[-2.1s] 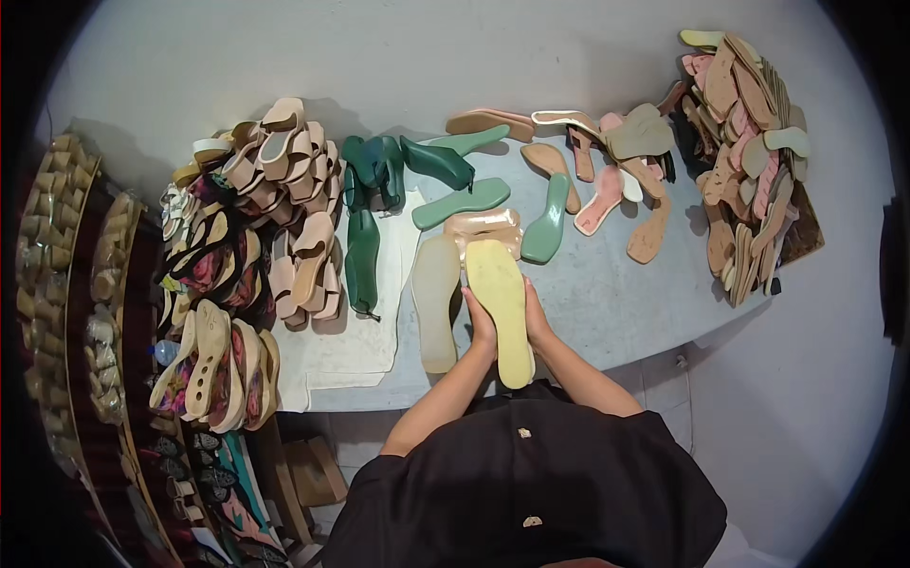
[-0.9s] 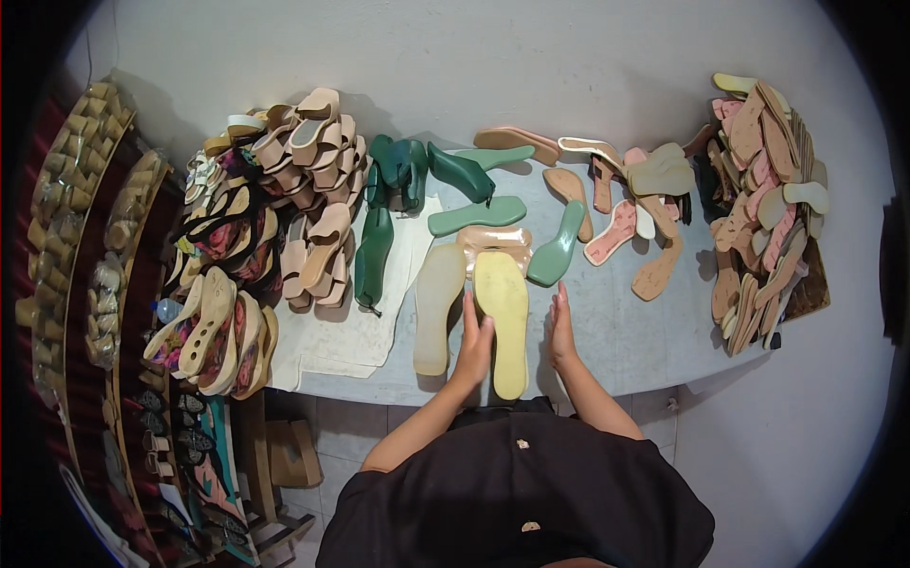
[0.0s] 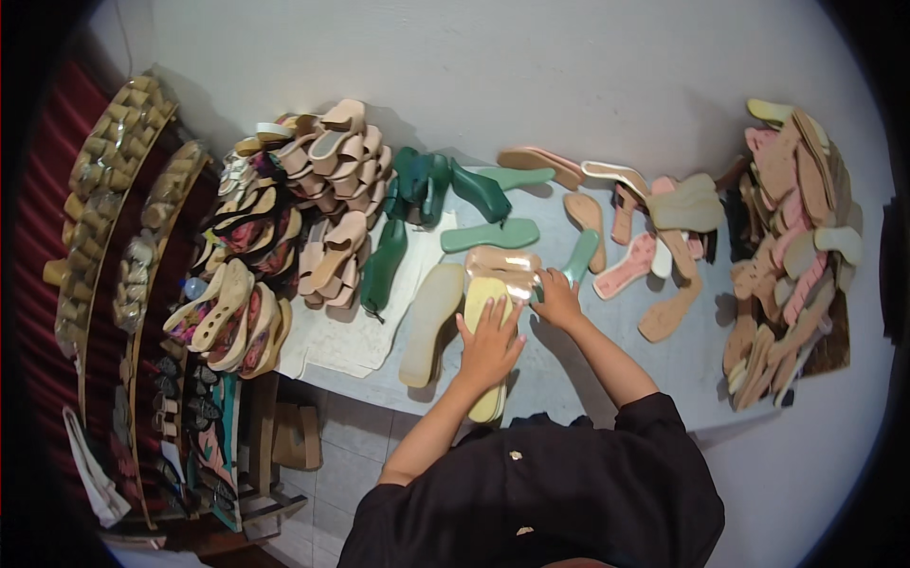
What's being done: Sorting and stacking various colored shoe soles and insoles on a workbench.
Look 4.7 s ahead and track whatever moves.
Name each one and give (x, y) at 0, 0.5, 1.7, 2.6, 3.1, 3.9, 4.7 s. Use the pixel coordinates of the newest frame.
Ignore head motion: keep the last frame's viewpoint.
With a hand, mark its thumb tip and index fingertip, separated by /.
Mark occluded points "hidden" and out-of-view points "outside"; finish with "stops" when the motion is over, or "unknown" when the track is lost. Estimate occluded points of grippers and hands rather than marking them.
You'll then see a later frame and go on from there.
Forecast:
glossy tan insole with gold logo: (503, 260) (501, 261) (563, 271) (619, 356) stops
glossy tan insole: (508, 281) (508, 281) (508, 281) (500, 284) (552, 279) (578, 374) (578, 374)
mint green sole: (576, 261) (576, 261) (576, 261) (576, 261) (576, 261) (567, 279) (653, 227)
mint green sole: (489, 236) (489, 236) (489, 236) (489, 236) (489, 236) (501, 237) (508, 249)
left hand: (522, 339)/(519, 305) (523, 342)/(516, 309) (528, 320)/(521, 291) (460, 346)/(455, 337) (466, 336)/(465, 328) (495, 247)/(491, 228) (508, 267)/(490, 245)
right hand: (535, 307)/(539, 274) (515, 303)/(526, 261) (587, 292)/(592, 281) (517, 302)/(520, 279) (566, 297)/(580, 281) (549, 338)/(557, 303) (655, 278)/(655, 262)

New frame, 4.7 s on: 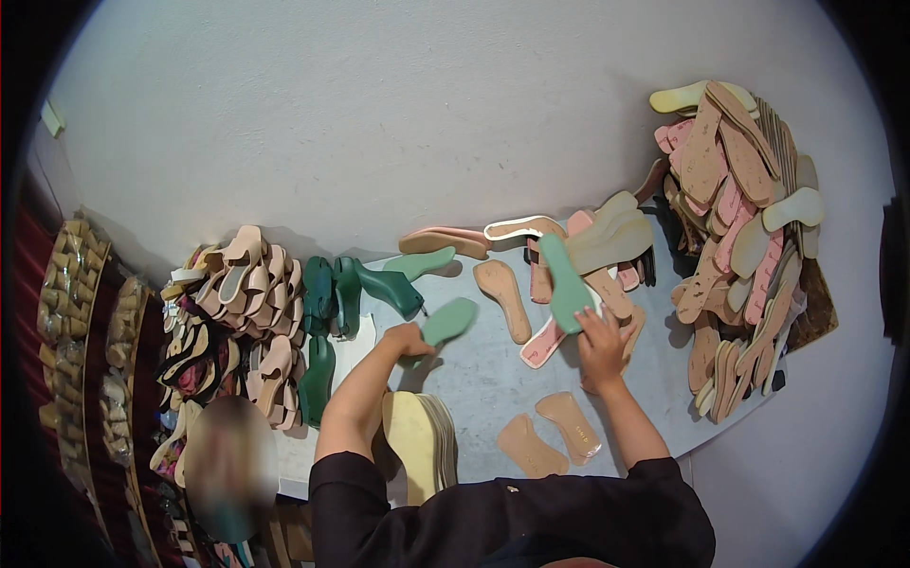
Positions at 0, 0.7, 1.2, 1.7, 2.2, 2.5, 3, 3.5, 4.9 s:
mint green sole: (566, 284) (600, 252) stops
mint green sole: (438, 331) (551, 286) (559, 296) stops
mint green sole: (419, 263) (419, 263) (418, 266) (423, 271) (451, 243) (541, 219) (575, 233) stops
bundle of pink insoles: (444, 241) (444, 241) (443, 241) (447, 259) (478, 258) (569, 249) (584, 281) stops
left hand: (433, 357)/(413, 337) (505, 312)/(497, 299) (447, 364)/(431, 346) (449, 371)/(437, 355) (444, 365)/(433, 351) (444, 361)/(433, 347) (353, 371)/(344, 357) (359, 424)/(347, 401) (336, 298)/(322, 269)
right hand: (583, 335)/(578, 319) (565, 299)/(568, 273) (443, 264)/(458, 227) (462, 287)/(467, 257) (500, 274)/(491, 245) (581, 274)/(575, 237) (535, 306)/(538, 260) (470, 402)/(488, 380) (401, 309)/(436, 295)

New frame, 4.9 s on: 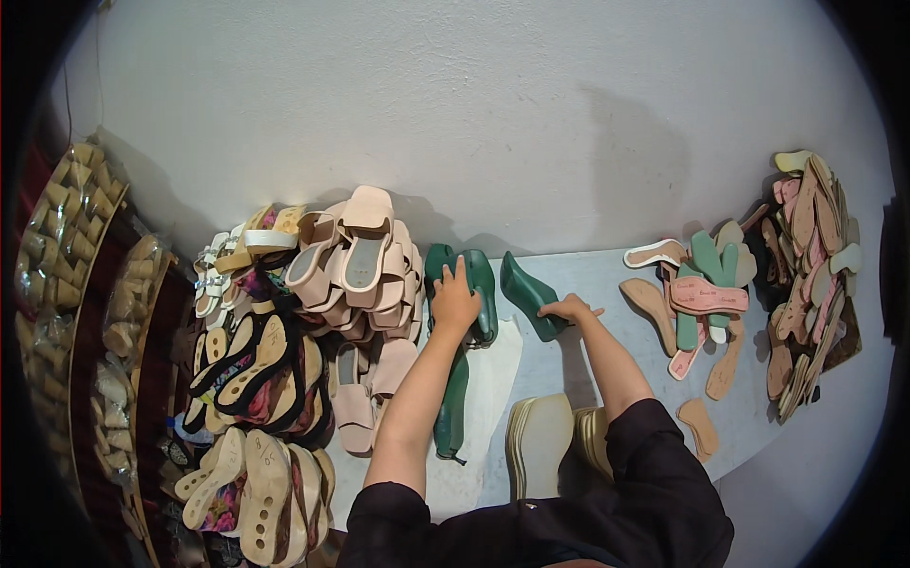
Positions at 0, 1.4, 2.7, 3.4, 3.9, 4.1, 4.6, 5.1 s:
stack of yellow soles: (593, 437) (593, 437) (593, 437) (593, 437) (593, 437) (608, 457) (607, 448) (604, 422)
stack of grey-beige soles: (540, 446) (540, 446) (540, 446) (540, 446) (539, 457) (537, 454) (567, 455) (566, 414)
dark green shoe last: (530, 295) (511, 294) (471, 276) stops
left hand: (473, 296)/(459, 259) (444, 294)/(427, 271) (433, 302)/(417, 275) (497, 396)/(473, 366) (541, 472)/(499, 453) (540, 472)/(502, 450) (578, 477)/(567, 468) (570, 438)/(569, 427)
right hand: (540, 315)/(568, 302) (513, 307)/(534, 299) (449, 289)/(468, 270) (543, 295)/(543, 274) (645, 456)/(667, 424) (626, 470)/(650, 434) (619, 471)/(604, 459) (609, 447)/(597, 427)

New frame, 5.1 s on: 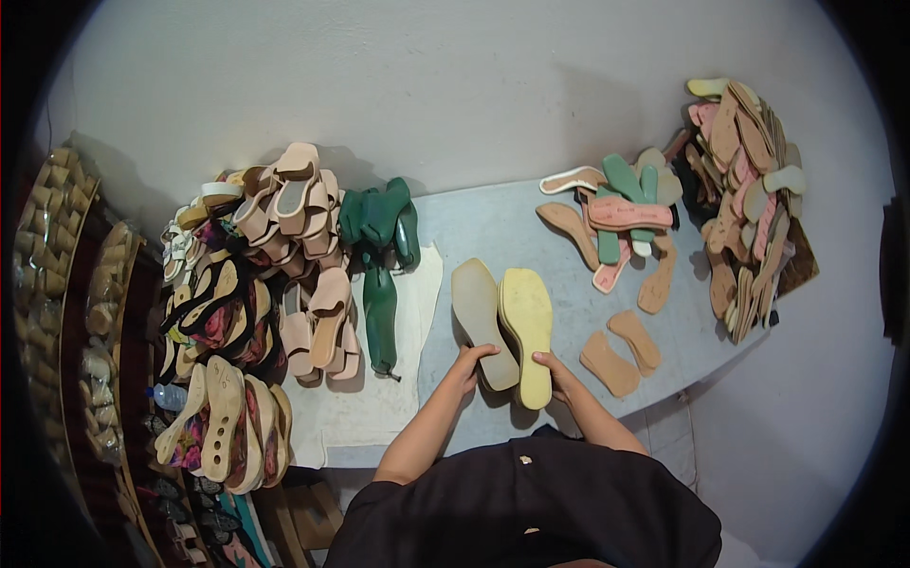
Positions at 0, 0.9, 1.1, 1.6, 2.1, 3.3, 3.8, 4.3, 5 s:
stack of yellow soles: (528, 334) (484, 208) (484, 208) (489, 217) (477, 214) (471, 196) stops
stack of grey-beige soles: (483, 322) (453, 202) (448, 206) (449, 211) (435, 216) stops
glossy tan insole: (609, 362) (609, 362) (609, 362) (609, 362) (609, 362) (609, 362) (609, 362) (599, 368) (591, 380)
left hand: (495, 349)/(497, 343) (478, 256)/(440, 234) (480, 271)/(448, 243) (476, 269)/(450, 238) (452, 276)/(428, 241) (459, 257)/(445, 237) (528, 360)/(528, 344) (588, 364)/(589, 351) (609, 338)/(597, 317)
right hand: (533, 355)/(525, 342) (519, 221)/(532, 213) (504, 265)/(532, 234) (485, 279)/(499, 258) (479, 270)/(494, 249) (478, 254)/(487, 217) (577, 359)/(600, 336) (642, 360)/(651, 345) (641, 311)/(646, 296)

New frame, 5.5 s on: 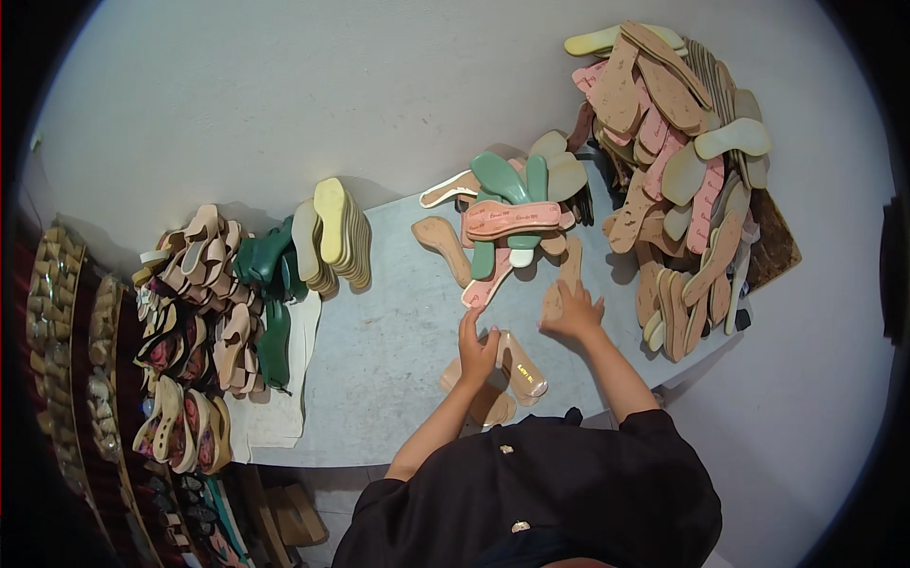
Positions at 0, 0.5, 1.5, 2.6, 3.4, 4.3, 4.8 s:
tan sole with pale yellow underside: (563, 285) (573, 277) (421, 296) (336, 210) stops
left hand: (493, 329)/(481, 308) (503, 332)/(491, 307) (435, 334)/(429, 317) (360, 274)/(341, 248) (360, 279)/(333, 251) (550, 354)/(542, 322) (656, 311)/(625, 282)
right hand: (546, 316)/(563, 283) (569, 315)/(589, 293) (460, 360)/(456, 355) (349, 238)/(366, 235) (345, 253)/(360, 231) (637, 358)/(661, 345) (654, 352)/(695, 326)

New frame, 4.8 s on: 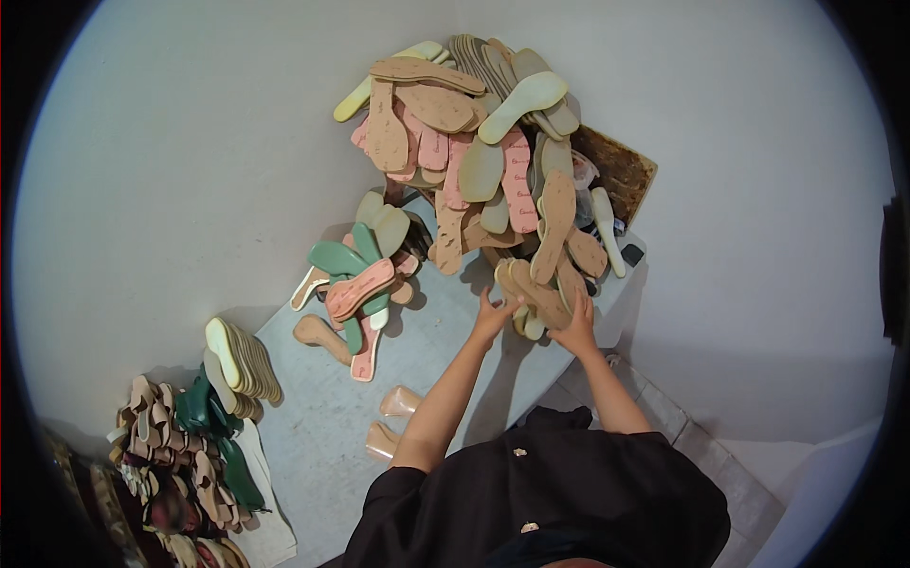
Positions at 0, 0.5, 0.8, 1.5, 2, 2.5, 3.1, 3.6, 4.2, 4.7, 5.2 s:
pale yellow sole with tan backing: hidden (504, 297) (443, 319) (428, 327) (436, 329) (402, 345) (396, 382) (387, 384) (324, 441) (345, 461) (342, 442)
cream sole with tan backing: (570, 284) (570, 284) (570, 284) (540, 284) (480, 309) (466, 342) (438, 343) (442, 369) (326, 447) (310, 463) (309, 450)
tan sole with dark markings: (539, 293) (519, 298) (457, 317) (439, 328) (458, 345) (448, 354) stops
pale yellow sole: hidden hidden (455, 327) (464, 398) stops
pale cream sole: hidden hidden hidden (445, 330) (498, 373) stops
left hand: (523, 301)/(489, 289) (518, 321)/(508, 311) (461, 338)/(449, 329) (434, 372)/(417, 350) (423, 369)/(420, 357) (376, 386)/(382, 381) (401, 418)/(378, 408) (400, 429)/(379, 428) (338, 472)/(338, 474) (326, 474)/(330, 470) (362, 469)/(331, 467)
right hand: (551, 334)/(578, 290) (534, 342)/(552, 302) (487, 361)/(494, 322) (546, 321)/(568, 301) (506, 343)/(507, 322) (510, 332)/(494, 323) (482, 329)/(485, 319) (474, 334)/(460, 308) (343, 381)/(344, 373) (312, 413)/(314, 407) (349, 440)/(356, 419)

